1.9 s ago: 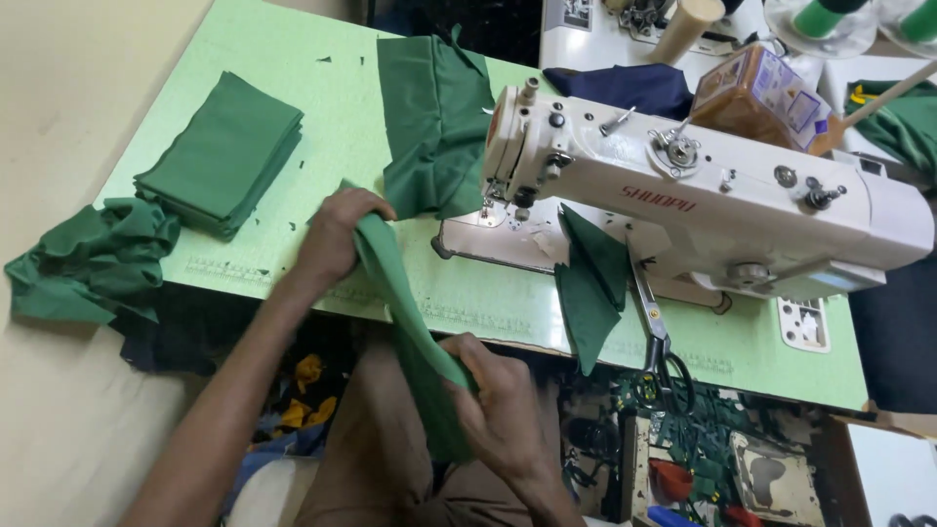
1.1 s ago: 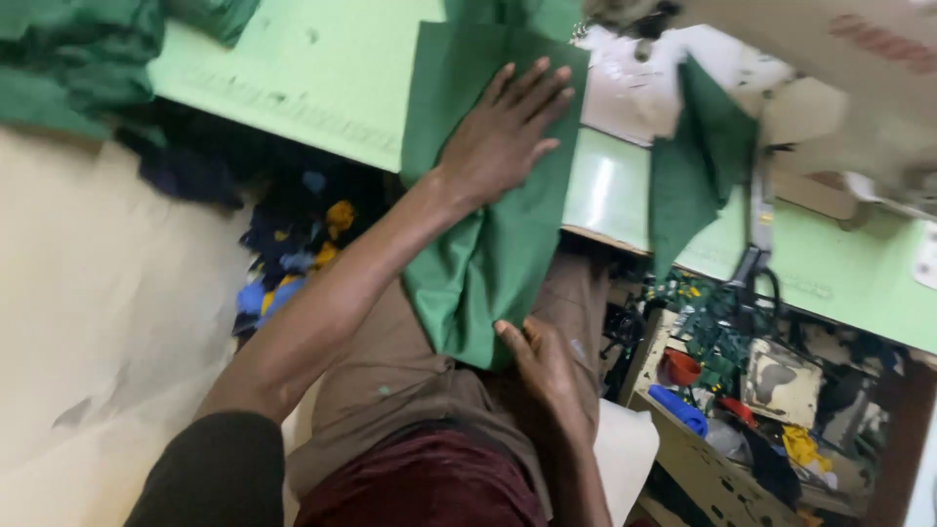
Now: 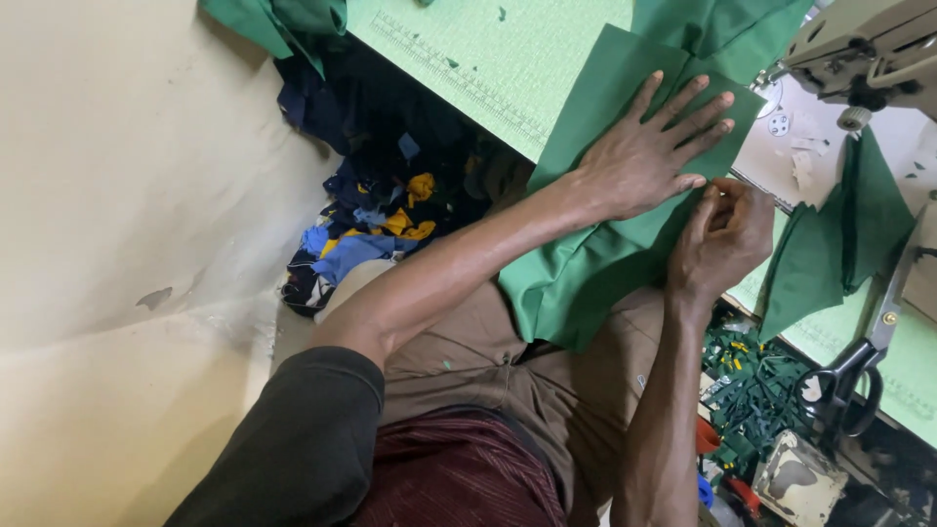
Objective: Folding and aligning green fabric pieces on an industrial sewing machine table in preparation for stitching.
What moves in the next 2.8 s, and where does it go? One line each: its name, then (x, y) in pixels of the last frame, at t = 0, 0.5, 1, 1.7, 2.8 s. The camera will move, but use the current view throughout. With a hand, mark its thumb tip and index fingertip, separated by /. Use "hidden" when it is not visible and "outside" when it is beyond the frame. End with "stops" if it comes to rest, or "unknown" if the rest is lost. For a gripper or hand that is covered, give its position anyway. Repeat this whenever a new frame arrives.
crumpled green fabric bundle: (278, 21) (278, 21) outside (477, 164) hidden
left hand: (702, 181)/(733, 118) (701, 165)/(727, 113) outside (463, 143)/(476, 102) (578, 325)/(597, 280)
right hand: (719, 190)/(713, 191) (723, 195)/(716, 190) (714, 188)/(710, 185) (740, 212)/(734, 190) unknown

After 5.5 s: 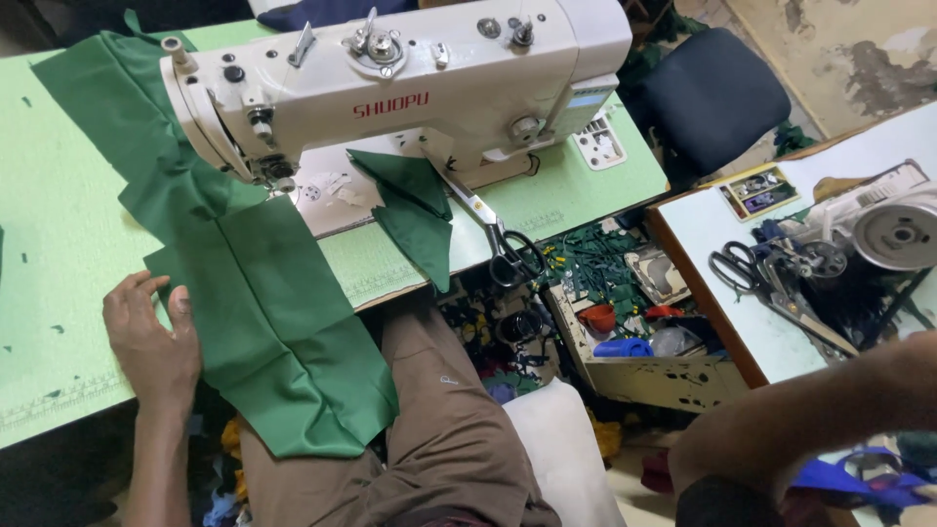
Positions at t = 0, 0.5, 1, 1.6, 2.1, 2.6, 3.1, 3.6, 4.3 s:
green fabric triangle: (419, 242) (419, 242) (419, 242) (419, 242) (419, 242) (419, 242) (415, 222) (410, 230) (461, 197)
left hand: (176, 289)/(166, 283) (173, 293)/(166, 288) (170, 299)/(163, 294) (183, 306)/(175, 297) (191, 297)/(180, 285) (166, 293)/(162, 289) (290, 278)/(257, 236) (400, 263)/(393, 235) (411, 265)/(409, 241)

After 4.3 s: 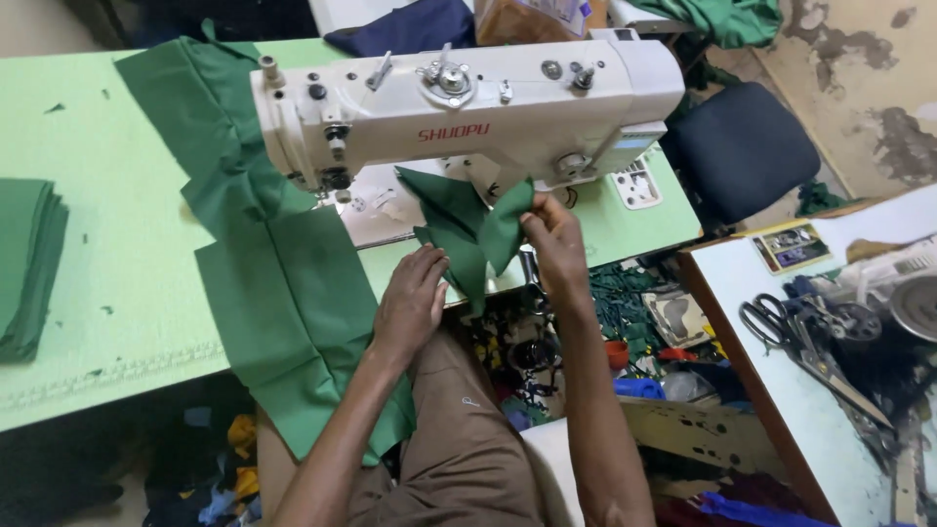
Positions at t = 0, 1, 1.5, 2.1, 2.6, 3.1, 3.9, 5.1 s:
long green seamed fabric panel: (300, 329) (300, 329) (300, 329) (306, 332) (308, 338) (298, 317) (281, 304) (274, 272)
green fabric triangle: (505, 222) (375, 322) (328, 265) (334, 257) (343, 262) (332, 246) (319, 226) hidden
left hand: (448, 283)/(449, 259) (357, 333)/(358, 322) (314, 231)/(310, 227) (320, 224)/(310, 224) (327, 243)/(324, 239) (344, 259)/(322, 221) (332, 241)/(324, 220) unknown
right hand: (520, 218)/(510, 203) (374, 310)/(380, 308) (341, 284)/(351, 266) (343, 278)/(339, 273) (345, 278)/(341, 276) (340, 218)/(325, 211) (544, 207)/(536, 207) (338, 303)/(325, 294)

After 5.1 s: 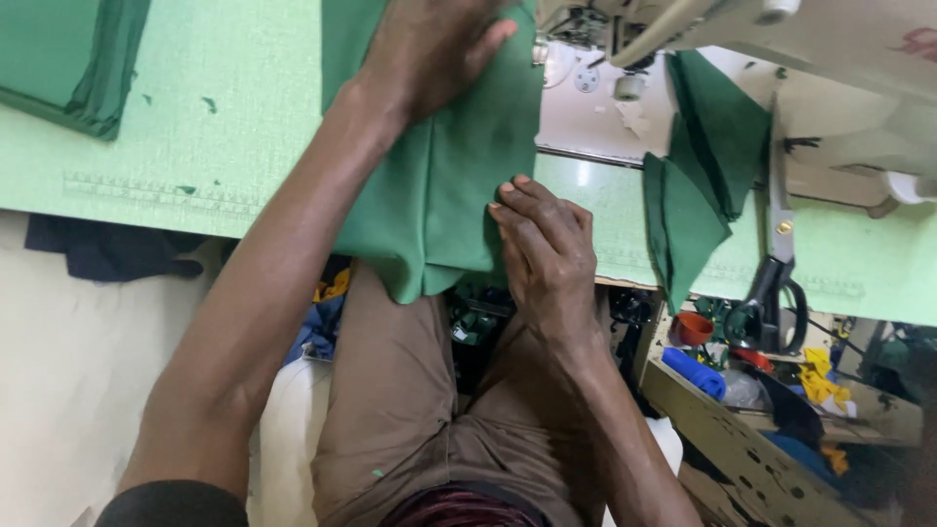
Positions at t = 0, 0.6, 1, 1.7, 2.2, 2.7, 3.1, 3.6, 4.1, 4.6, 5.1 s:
long green seamed fabric panel: (436, 139) (426, 110) (427, 110) (430, 110) (420, 110) (420, 110) (420, 110) (423, 110) (424, 145) stops
green fabric triangle: (684, 227) (684, 227) (684, 227) (684, 227) (684, 227) (684, 227) (684, 227) (684, 227) (684, 227) (684, 227) (612, 209)
small white label: hidden hidden hidden hidden (595, 153) (549, 159) (519, 127) (530, 131) (529, 100) hidden hidden
right hand: (505, 224)/(496, 208) (659, 124)/(658, 133) (652, 121)/(658, 128) (635, 111)/(642, 117) (601, 148)/(601, 162) (560, 154)/(559, 166) (534, 113)/(536, 130) (560, 129)/(567, 131) (554, 117)/(542, 98) (589, 224)/(591, 216) (631, 231)/(634, 233)

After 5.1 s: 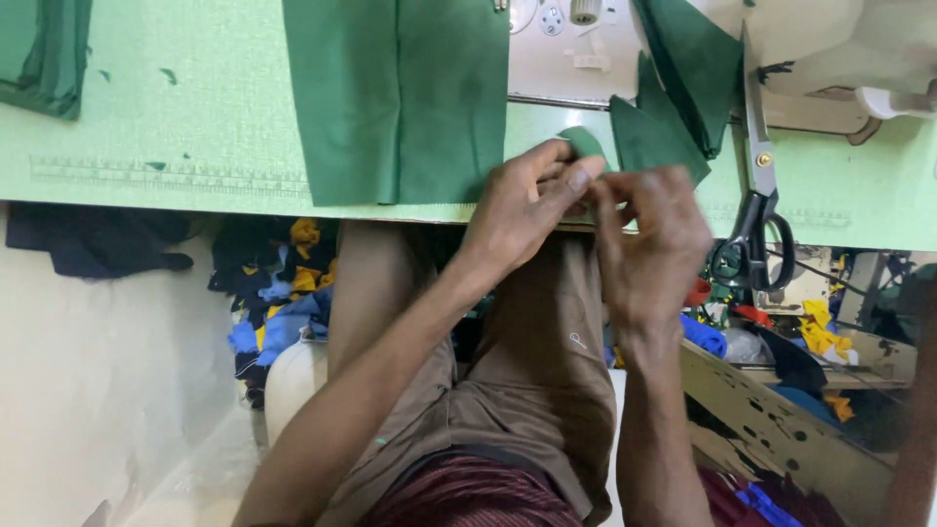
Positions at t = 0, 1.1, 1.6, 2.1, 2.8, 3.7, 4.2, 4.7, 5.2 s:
long green seamed fabric panel: (398, 73) (398, 73) (385, 92) (385, 51) (356, 22) outside outside outside outside
stack of green fabric rectangles: (41, 51) (41, 51) (41, 51) (41, 51) (41, 51) (41, 51) (41, 51) outside outside
green fabric triangle: (586, 154) (486, 160) (486, 160) (490, 111) (486, 54) outside outside outside outside
left hand: (586, 164)/(586, 156) (492, 119)/(491, 76) (494, 163)/(496, 120) (500, 137)/(501, 75) (509, 66)/(500, 23) (486, 15)/(484, 14) (471, 13)/(484, 2) unknown
right hand: (607, 176)/(610, 177) (497, 181)/(503, 194) (520, 139)/(512, 138) (536, 86)/(515, 48) (537, 69)/(531, 49) (807, 138)/(787, 137) (582, 161)/(568, 150) (511, 161)/(506, 153) (508, 165)/(502, 156)

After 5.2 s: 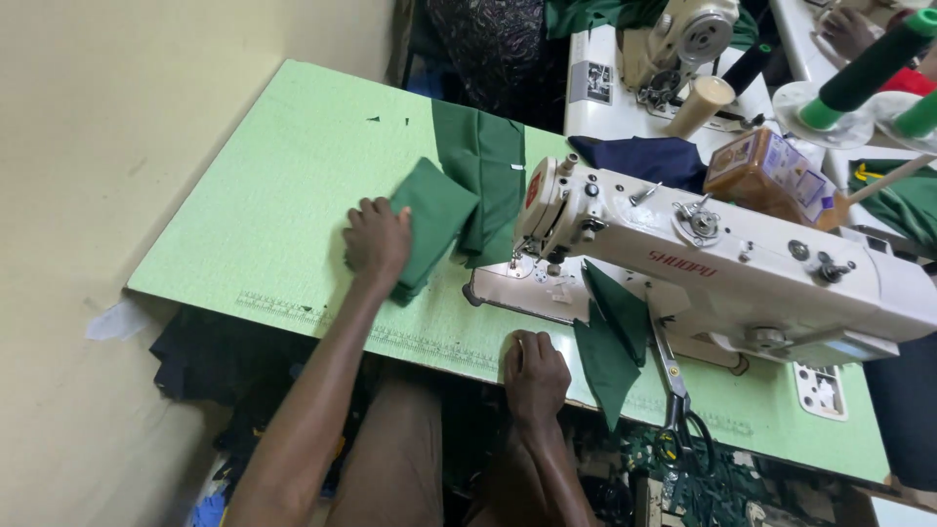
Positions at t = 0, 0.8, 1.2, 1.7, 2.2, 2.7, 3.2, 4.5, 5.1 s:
stack of green fabric rectangles: (414, 227) (450, 231) (449, 230) (449, 229) (449, 229) (447, 232) (449, 231) (450, 230) (468, 236)
left hand: (408, 214)/(384, 212) (444, 215)/(420, 217) (443, 214)/(418, 216) (443, 214)/(420, 217) (444, 215)/(420, 217) (443, 215)/(420, 217) (443, 215)/(419, 217) (443, 215)/(420, 218) (467, 223)/(445, 223)

